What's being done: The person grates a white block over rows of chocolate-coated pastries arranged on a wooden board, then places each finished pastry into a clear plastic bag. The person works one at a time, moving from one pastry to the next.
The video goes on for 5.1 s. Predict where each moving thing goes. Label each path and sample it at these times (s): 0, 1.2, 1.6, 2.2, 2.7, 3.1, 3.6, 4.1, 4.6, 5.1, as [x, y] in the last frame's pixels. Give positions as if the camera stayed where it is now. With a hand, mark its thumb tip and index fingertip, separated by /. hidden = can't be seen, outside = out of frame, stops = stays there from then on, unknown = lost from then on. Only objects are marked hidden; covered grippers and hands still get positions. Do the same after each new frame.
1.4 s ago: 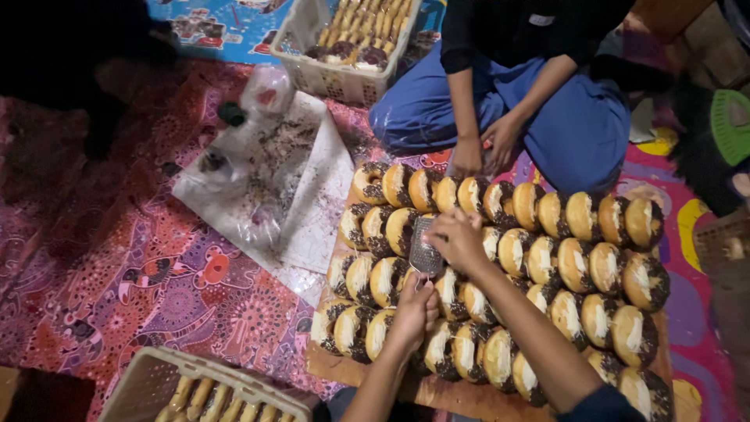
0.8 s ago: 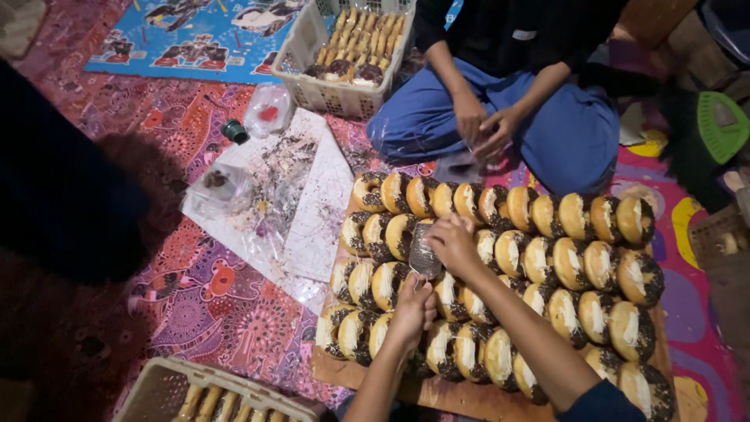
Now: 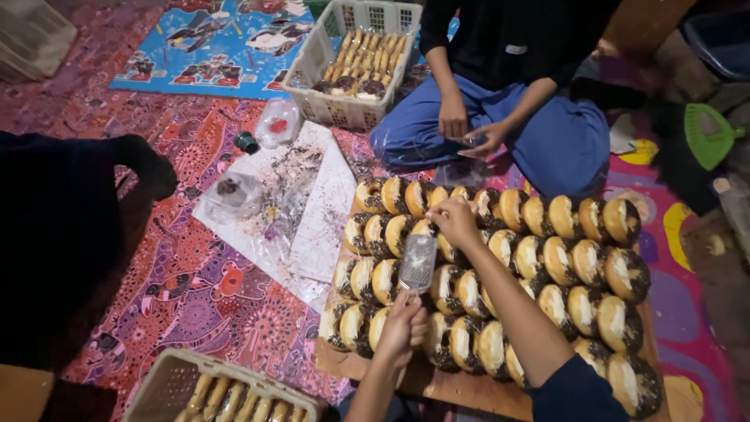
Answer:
metal hand grater: [417, 263] [474, 412] outside outside outside outside outside outside outside outside
left hand: [417, 299]/[419, 294] outside outside outside outside outside outside outside outside outside
right hand: [425, 214]/[427, 211] outside outside outside outside outside outside outside outside outside

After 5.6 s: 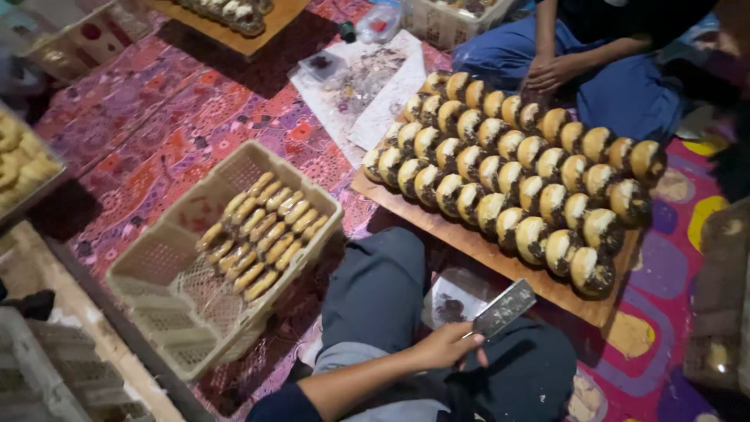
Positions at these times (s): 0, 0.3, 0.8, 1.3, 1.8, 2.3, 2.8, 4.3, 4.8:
metal hand grater: [504, 309] [474, 290] [411, 256] [389, 215] [455, 114] [447, 136] [438, 102] [419, 142] [634, 150]
white cheese block: hidden hidden [529, 287] [514, 229] [478, 99] [457, 101] [447, 104] [579, 152] [656, 151]
left hand: [479, 338]/[489, 338] [456, 324]/[462, 331] [406, 286]/[411, 292] [385, 249]/[386, 256] [453, 139]/[453, 140] [444, 158]/[447, 160] [442, 126]/[442, 127] [411, 172]/[413, 169] [622, 176]/[621, 176]
right hand: [635, 359]/[628, 366] [642, 395]/[623, 394] [543, 277]/[534, 288] [520, 232]/[525, 218] [480, 94]/[483, 91] [458, 93]/[463, 96] [448, 98]/[451, 100] [589, 153]/[574, 155] [670, 146]/[668, 143]

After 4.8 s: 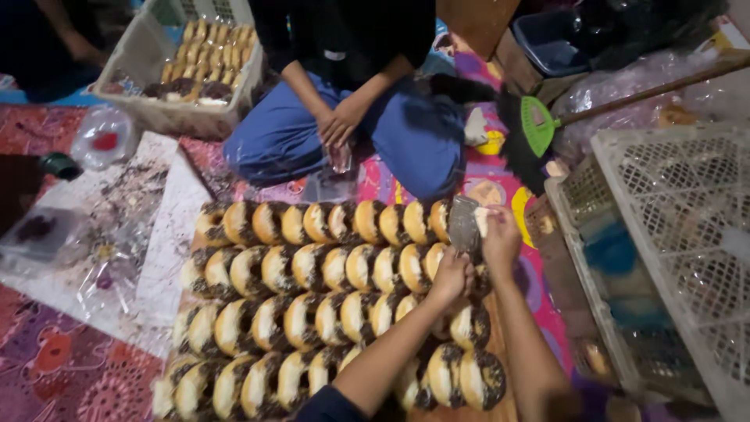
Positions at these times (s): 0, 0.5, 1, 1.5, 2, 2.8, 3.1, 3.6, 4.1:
metal hand grater: [464, 224] [466, 262] [436, 212] [433, 240] [422, 264] [373, 209] [379, 245] [357, 245] [343, 236]
white cheese block: [483, 220] [464, 206] [452, 205] [455, 204] [428, 206] [385, 209] hidden hidden hidden
left hand: [467, 255]/[466, 256] [464, 304]/[468, 302] [449, 238]/[449, 236] [436, 285]/[442, 276] [426, 295]/[430, 287] [387, 243]/[386, 243] [383, 281]/[386, 279] [367, 282]/[369, 276] [351, 273]/[358, 269]
right hand: [492, 214]/[489, 208] [471, 199]/[473, 195] [445, 205]/[455, 198] [460, 198]/[464, 197] [419, 190]/[424, 191] [388, 198]/[392, 202] [381, 196]/[389, 193] [357, 197]/[369, 197] [344, 195]/[353, 191]

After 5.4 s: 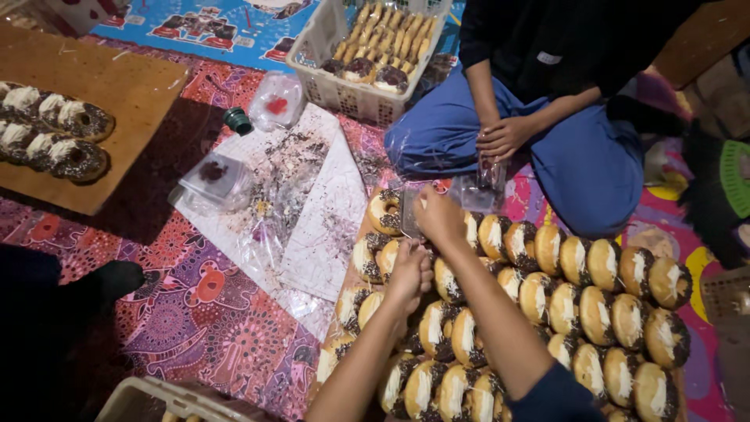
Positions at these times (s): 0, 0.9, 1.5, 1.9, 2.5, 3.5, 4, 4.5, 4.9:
metal hand grater: [411, 213] [378, 254] [426, 238] [426, 242] [393, 299] [415, 304] [431, 224] [431, 280] [466, 344]
white cheese block: hidden hidden hidden hidden [513, 256] [500, 291] [436, 219] [449, 216] [481, 352]
left hand: [424, 249]/[424, 241] [383, 293]/[387, 280] [432, 276]/[432, 266] [431, 277]/[431, 272] [395, 355]/[397, 340] [419, 351]/[419, 345] [439, 258]/[441, 251] [438, 327]/[440, 318] [472, 408]/[470, 396]
right hand: [418, 197]/[424, 195] [378, 190]/[386, 184] [424, 208]/[428, 206] [418, 204]/[431, 200] [514, 240]/[503, 244] [508, 277]/[486, 272] [437, 232]/[434, 211] [450, 222]/[448, 206] [475, 373]/[483, 348]

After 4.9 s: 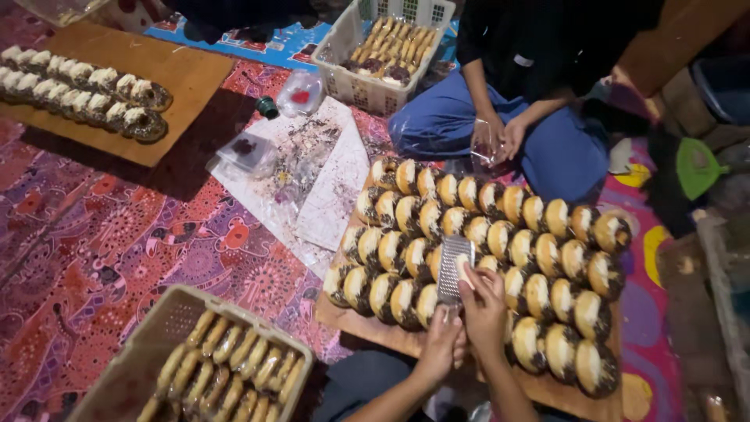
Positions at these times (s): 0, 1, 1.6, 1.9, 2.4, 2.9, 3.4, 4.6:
stack of clear plastic bags: hidden outside outside [448, 415] outside outside outside outside
left hand: [460, 320]/[459, 313] outside/[383, 417] [426, 400]/[419, 390] [423, 409]/[418, 385] outside/[365, 421] outside outside/[423, 399] [384, 374]/[400, 376]
right hand: [460, 286]/[466, 265] outside outside [463, 410]/[475, 403] outside [536, 418]/[544, 419] [520, 407]/[518, 402] [577, 355]/[660, 378]

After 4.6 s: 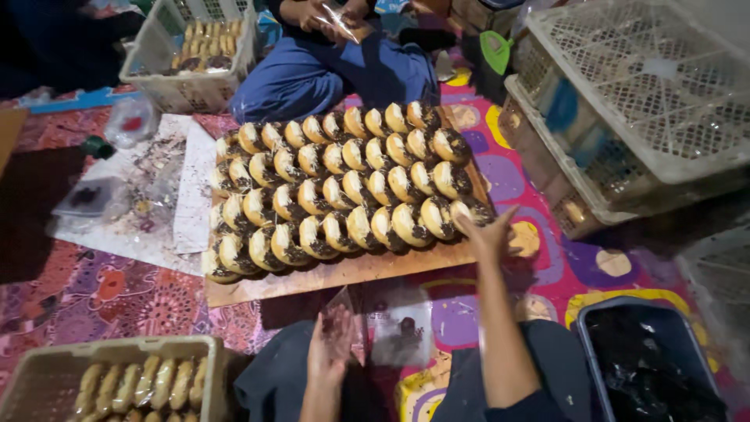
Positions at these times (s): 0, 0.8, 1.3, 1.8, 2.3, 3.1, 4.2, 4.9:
chocolate-coated donut: [471, 216] [434, 327] [402, 325] [405, 341] outside [278, 367] [444, 282] [448, 299]
clear plastic bag: [342, 325] [384, 316] [385, 332] [391, 350] outside [267, 370] [443, 282] [448, 299]
left hand: [317, 319]/[332, 315] [358, 298]/[374, 290] [394, 315]/[385, 304] [396, 324]/[382, 316] [393, 391]/[401, 384] [273, 375]/[269, 368] [382, 319]/[368, 305] [375, 325]/[345, 300]
right hand: [456, 219]/[517, 208] [436, 354]/[495, 293] [404, 351]/[457, 284] [431, 333]/[422, 319] [450, 343]/[433, 318] [325, 343]/[318, 341] [438, 298]/[454, 282] [376, 337]/[386, 336]

